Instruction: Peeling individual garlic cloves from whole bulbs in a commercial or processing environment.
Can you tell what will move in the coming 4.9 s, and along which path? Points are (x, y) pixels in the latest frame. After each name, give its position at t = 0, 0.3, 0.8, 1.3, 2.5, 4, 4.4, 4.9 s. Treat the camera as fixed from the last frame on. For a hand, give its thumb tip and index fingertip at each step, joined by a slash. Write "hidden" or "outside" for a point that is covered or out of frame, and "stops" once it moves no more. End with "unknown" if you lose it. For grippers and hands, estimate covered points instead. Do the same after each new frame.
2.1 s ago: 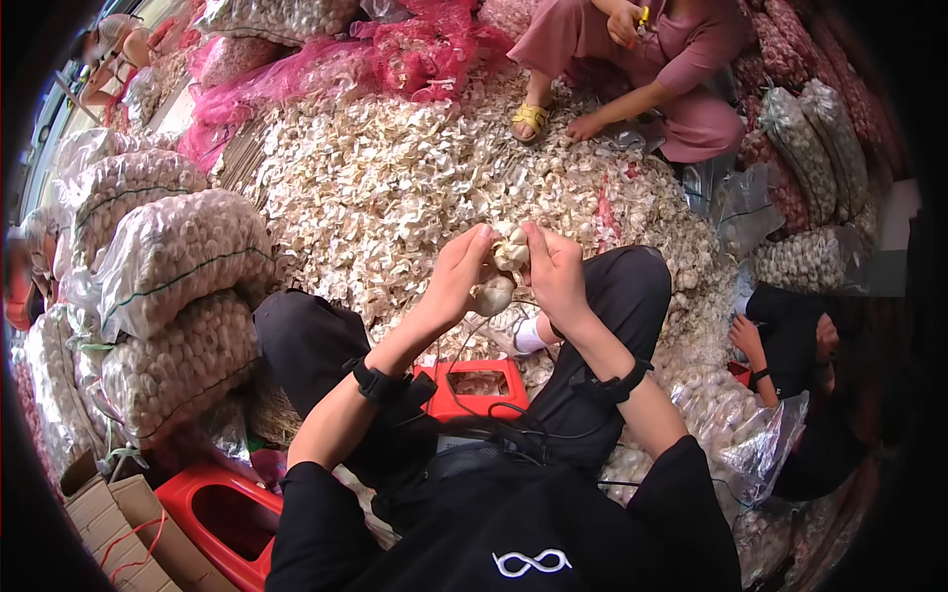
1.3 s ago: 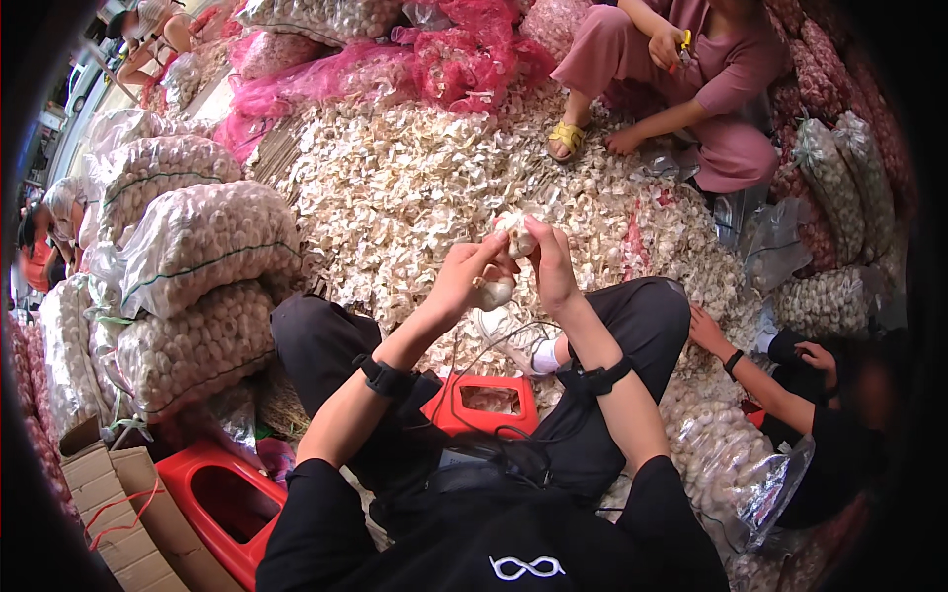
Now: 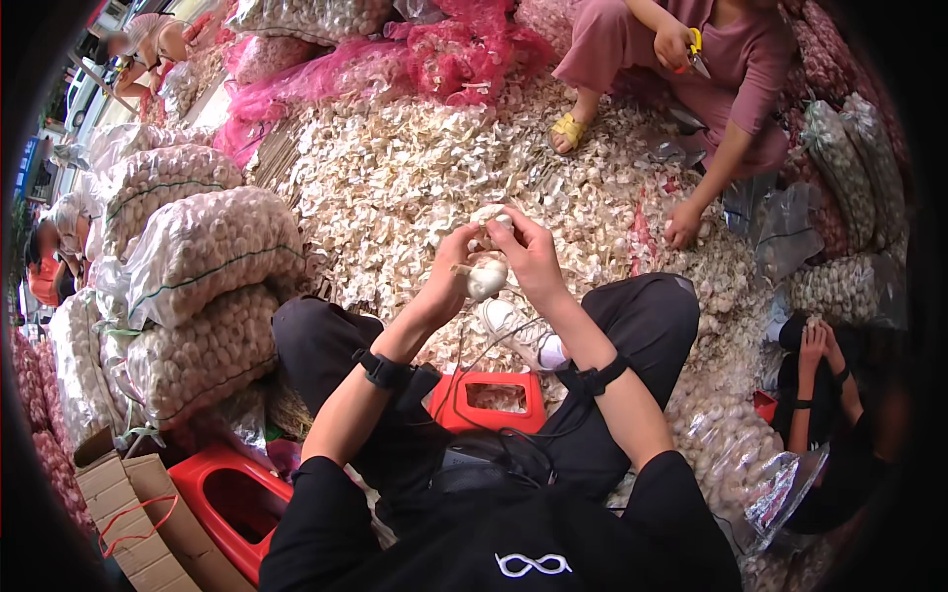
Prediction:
white garlic bulb: (492, 223) (489, 233) (488, 228) (485, 234) (801, 495) hidden hidden hidden
garlic bulb with short stem: (484, 277) (483, 281) (488, 281) (484, 282) (528, 278) hidden hidden hidden
left hand: (468, 227)/(491, 229) (481, 230)/(495, 233) (465, 236)/(481, 231) (459, 231)/(489, 235) (518, 243)/(533, 260) (454, 318)/(462, 321) (460, 320)/(469, 325) (443, 323)/(450, 328)
right hand: (503, 220)/(489, 212) (500, 221)/(494, 209) (490, 228)/(489, 206) (506, 216)/(488, 224) (816, 469)/(806, 473) (575, 178)/(575, 181) (649, 228)/(647, 236) (571, 232)/(576, 223)

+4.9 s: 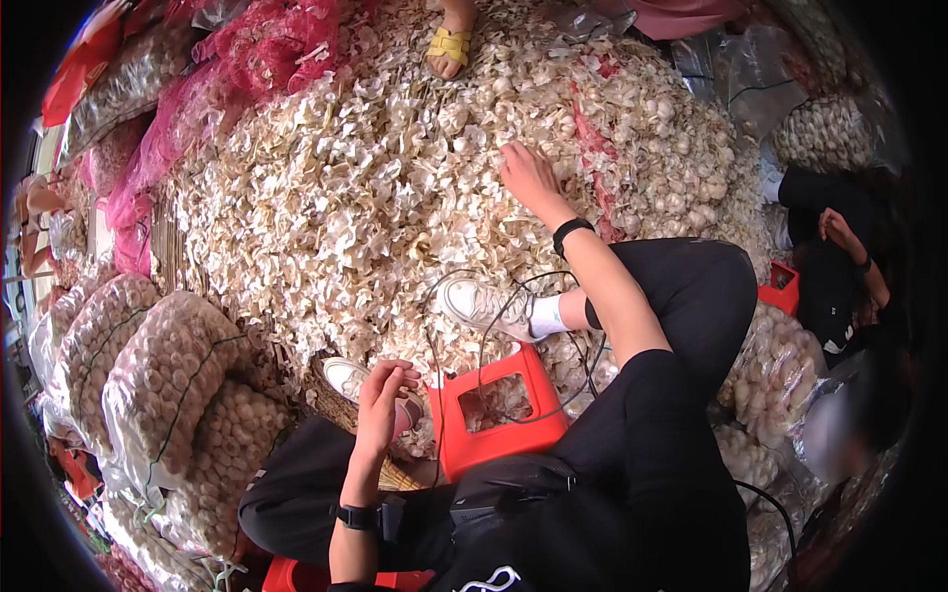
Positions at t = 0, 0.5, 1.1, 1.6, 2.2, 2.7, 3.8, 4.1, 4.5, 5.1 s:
small garlic bulb: hidden hidden (572, 122) (406, 290) hidden hidden hidden hidden hidden hidden
round white garlic bulb: hidden hidden hidden hidden (692, 184) (658, 194) (297, 264) (298, 271) (291, 284) (311, 285)
left hand: (398, 369)/(411, 366) (406, 375)/(418, 372) (407, 367)/(416, 363) (406, 312)/(408, 286) (504, 167)/(490, 150) (454, 250)/(462, 249) (293, 285)/(274, 243) (328, 287)/(273, 242) (318, 294)/(271, 246) (332, 290)/(295, 259)
right hand: (507, 167)/(508, 153) (555, 117)/(561, 112) (573, 112)/(581, 102) (412, 309)/(406, 301) (678, 195)/(673, 194) (647, 199)/(661, 186) (276, 268)/(276, 258) (294, 233)/(282, 248) (294, 263)/(288, 252) (333, 277)/(343, 265)

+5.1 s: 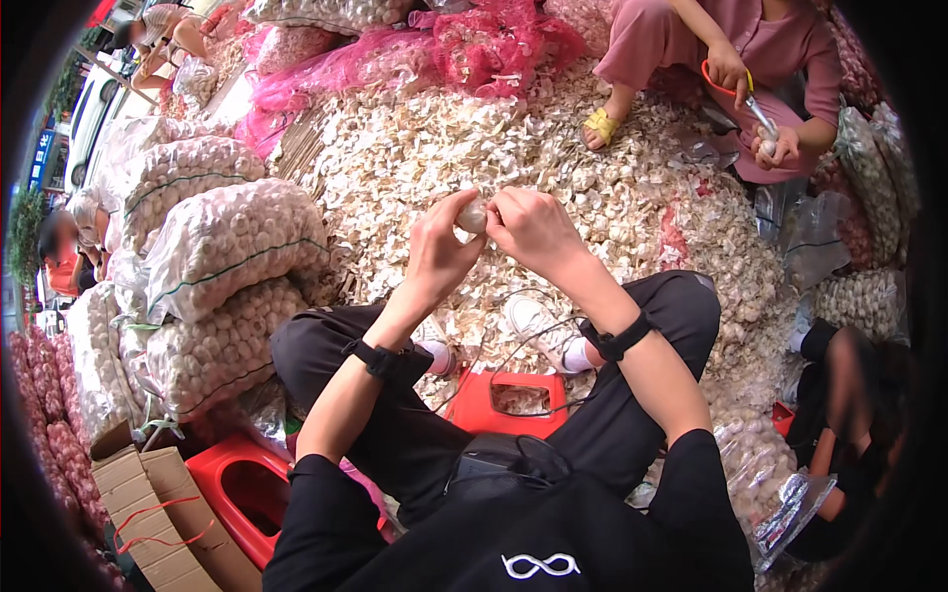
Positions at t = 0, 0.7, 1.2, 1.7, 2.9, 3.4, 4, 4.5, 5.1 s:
round white garlic bulb: (472, 215) (468, 199) (476, 185) (476, 192) (478, 221) (464, 211) (473, 214) stops
left hand: (481, 227)/(475, 191) (485, 221)/(460, 171) (472, 210)/(464, 191) (468, 214)/(464, 202) (483, 240)/(479, 195) (466, 226)/(473, 190) (477, 234)/(471, 198) (474, 232)/(465, 188) (481, 227)/(478, 189)
right hand: (493, 217)/(502, 214) (479, 204)/(466, 184) (485, 197)/(484, 173) (484, 202)/(485, 178) (498, 213)/(501, 209) (493, 215)/(488, 207) (498, 206)/(498, 205) (495, 212)/(493, 206) (499, 186)/(494, 192)

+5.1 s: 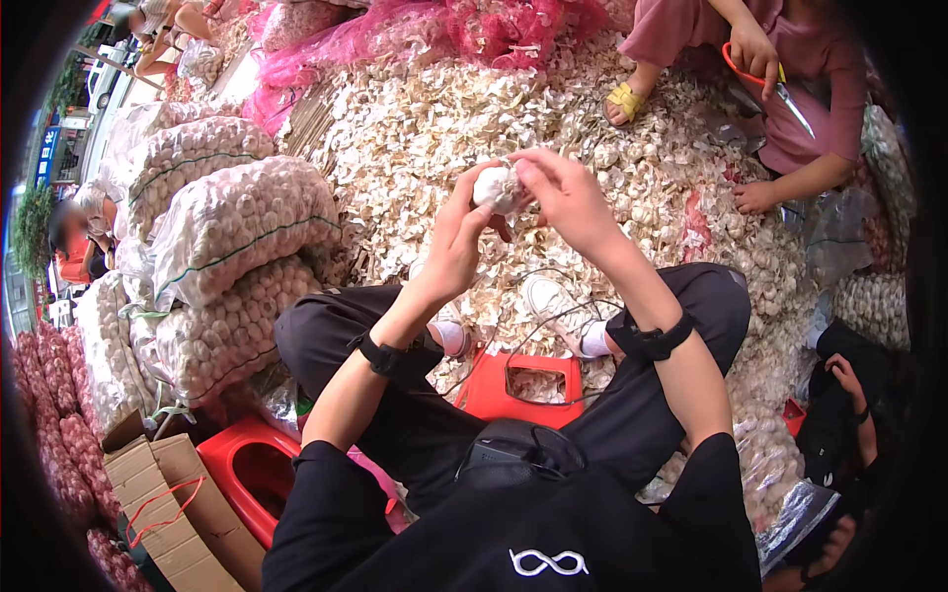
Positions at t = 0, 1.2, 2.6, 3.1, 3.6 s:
small garlic bulb: hidden (460, 178) (449, 198) (427, 217) (417, 192)
round white garlic bulb: (496, 188) (512, 170) hidden hidden hidden
left hand: (500, 208)/(497, 166) (477, 175)/(497, 171) (430, 183)/(458, 177) (400, 185)/(435, 202) (397, 189)/(410, 169)
right hand: (520, 163)/(515, 169) (503, 174)/(498, 168) (483, 155)/(483, 140) (434, 202)/(430, 190) (411, 204)/(415, 175)

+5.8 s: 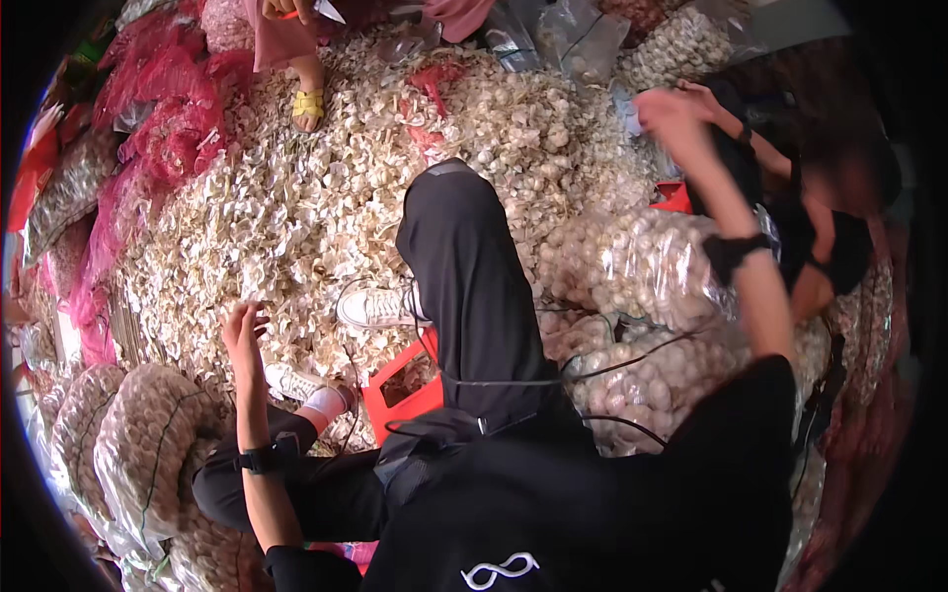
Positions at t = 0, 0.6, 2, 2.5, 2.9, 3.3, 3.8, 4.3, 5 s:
large white garlic bulb: hidden hidden (562, 144) (219, 293) (202, 307) (190, 293) (189, 303) (182, 319) (182, 325)
left hand: (249, 305)/(256, 301) (250, 346)/(259, 344) (294, 304)/(302, 301) (228, 292)/(222, 287) (189, 309)/(200, 302) (172, 310)/(193, 292) (171, 309)/(184, 289) (166, 333)/(181, 312) (172, 337)/(180, 311)
right hand: (652, 114)/(645, 110) (517, 145)/(530, 114) (572, 130)/(555, 136) (215, 275)/(219, 284) (186, 291)/(190, 297) (183, 310)/(179, 288) (179, 269)/(183, 289) (170, 328)/(181, 311) (171, 334)/(172, 312)

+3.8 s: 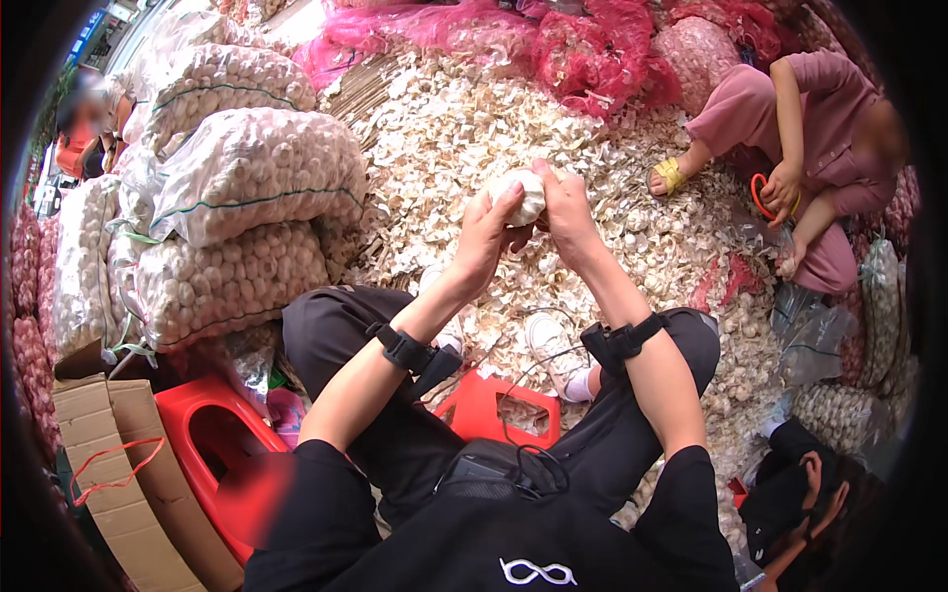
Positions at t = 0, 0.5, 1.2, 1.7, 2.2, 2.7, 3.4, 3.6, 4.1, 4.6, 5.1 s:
large white garlic bulb: (518, 197) (491, 191) (487, 195) (473, 211) (482, 203) (488, 206) (500, 219) (500, 214) (499, 209) (516, 207) (831, 444)
left hand: (518, 186)/(535, 187) (465, 176)/(489, 182) (460, 184)/(491, 180) (455, 191)/(483, 188) (457, 179)/(481, 195) (457, 181)/(478, 200) (484, 180)/(504, 203) (487, 179)/(505, 205) (479, 175)/(483, 202) (459, 187)/(449, 179) (470, 183)/(470, 179)
right hand: (540, 166)/(515, 176) (489, 188)/(493, 183) (483, 192)/(493, 176) (508, 184)/(500, 176) (491, 177)/(482, 188) (501, 184)/(494, 210) (504, 189)/(499, 204) (509, 184)/(497, 198) (508, 189)/(497, 197) (520, 185)/(516, 183) (826, 432)/(826, 431)

